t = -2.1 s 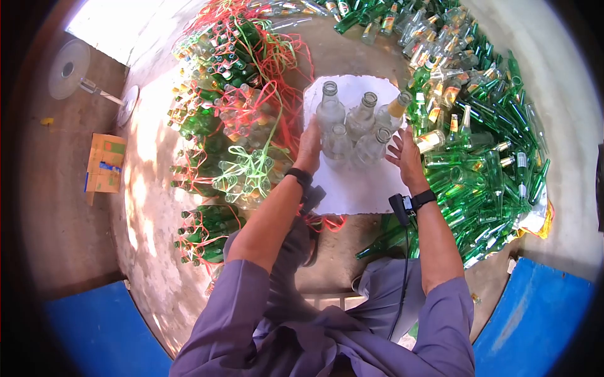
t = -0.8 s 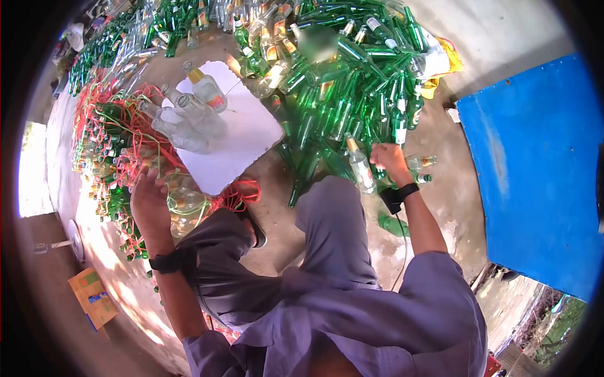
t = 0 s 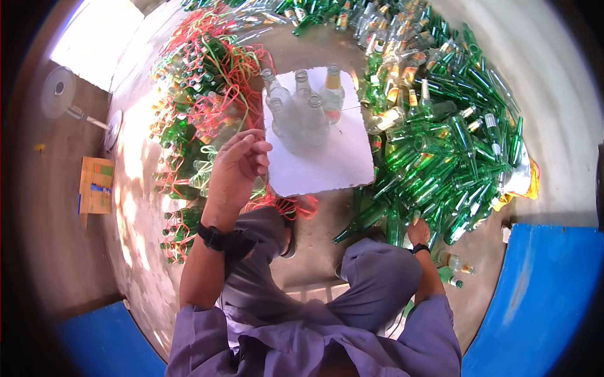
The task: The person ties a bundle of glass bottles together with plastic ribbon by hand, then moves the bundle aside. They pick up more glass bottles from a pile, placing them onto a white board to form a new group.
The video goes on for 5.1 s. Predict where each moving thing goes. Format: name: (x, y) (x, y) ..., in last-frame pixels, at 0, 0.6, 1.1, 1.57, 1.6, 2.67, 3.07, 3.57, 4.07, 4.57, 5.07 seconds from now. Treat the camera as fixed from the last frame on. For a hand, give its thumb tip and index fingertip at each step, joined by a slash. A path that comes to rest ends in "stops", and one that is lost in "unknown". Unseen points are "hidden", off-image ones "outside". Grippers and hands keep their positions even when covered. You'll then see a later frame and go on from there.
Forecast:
clear glass bottle with gold neck foil and red label: (415, 224) (433, 234) (369, 143) (335, 120) (335, 120) (349, 121) (341, 117) (336, 115) stops
left hand: (246, 137)/(259, 133) (243, 148)/(252, 145) (248, 136)/(257, 133) (259, 130)/(267, 130) (260, 130)/(267, 129) (260, 106)/(270, 116) (265, 103)/(278, 113) (264, 101)/(284, 105) (268, 104)/(284, 101) (230, 86)/(237, 83) (224, 78)/(233, 75)
right hand: (410, 224)/(419, 222) (427, 225)/(438, 224) (384, 125)/(395, 117) (342, 110)/(355, 105) (342, 110)/(354, 105) (366, 122)/(351, 128) (359, 117)/(340, 129) (353, 115)/(336, 128) (358, 118)/(336, 138) (392, 124)/(380, 132) (370, 121)/(359, 126)

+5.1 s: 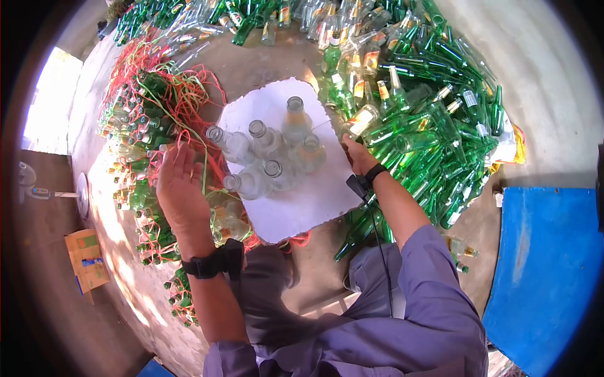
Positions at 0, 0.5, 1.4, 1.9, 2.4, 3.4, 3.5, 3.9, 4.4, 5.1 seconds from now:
clear glass bottle with yellow neck label: (361, 122) (361, 121) (359, 122) (366, 118) (372, 124) (322, 241) (309, 241) (282, 234) (256, 233) (258, 228)
left hand: (165, 159)/(174, 146) (177, 146)/(191, 135) (179, 146)/(193, 138) (176, 157)/(190, 146) (172, 169)/(186, 155) (316, 255)/(312, 236) (312, 251)/(306, 236) (283, 237)/(273, 233) (257, 223)/(245, 215) (261, 232)/(245, 213)
right hand: (344, 133)/(332, 140) (334, 138)/(328, 143) (338, 150)/(333, 150) (364, 145)/(361, 140) (382, 123)/(383, 119) (314, 241)/(332, 232) (300, 244)/(319, 233) (275, 248)/(290, 229) (288, 250)/(299, 235) (296, 246)/(305, 235)

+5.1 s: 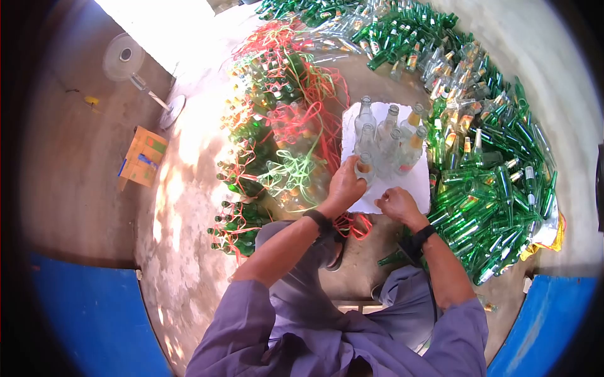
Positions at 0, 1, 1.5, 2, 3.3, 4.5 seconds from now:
green glass bottle: hidden hidden hidden (453, 193) (480, 185) (511, 188)
left hand: (361, 177)/(357, 160) (370, 187)/(370, 178) (364, 182)/(362, 169) (321, 139)/(319, 131) (335, 124)/(334, 114) (355, 136)/(360, 126)
right hand: (377, 204)/(385, 203) (366, 191)/(371, 177) (377, 195)/(379, 183) (439, 205)/(438, 209) (459, 201)/(458, 207) (510, 210)/(506, 207)

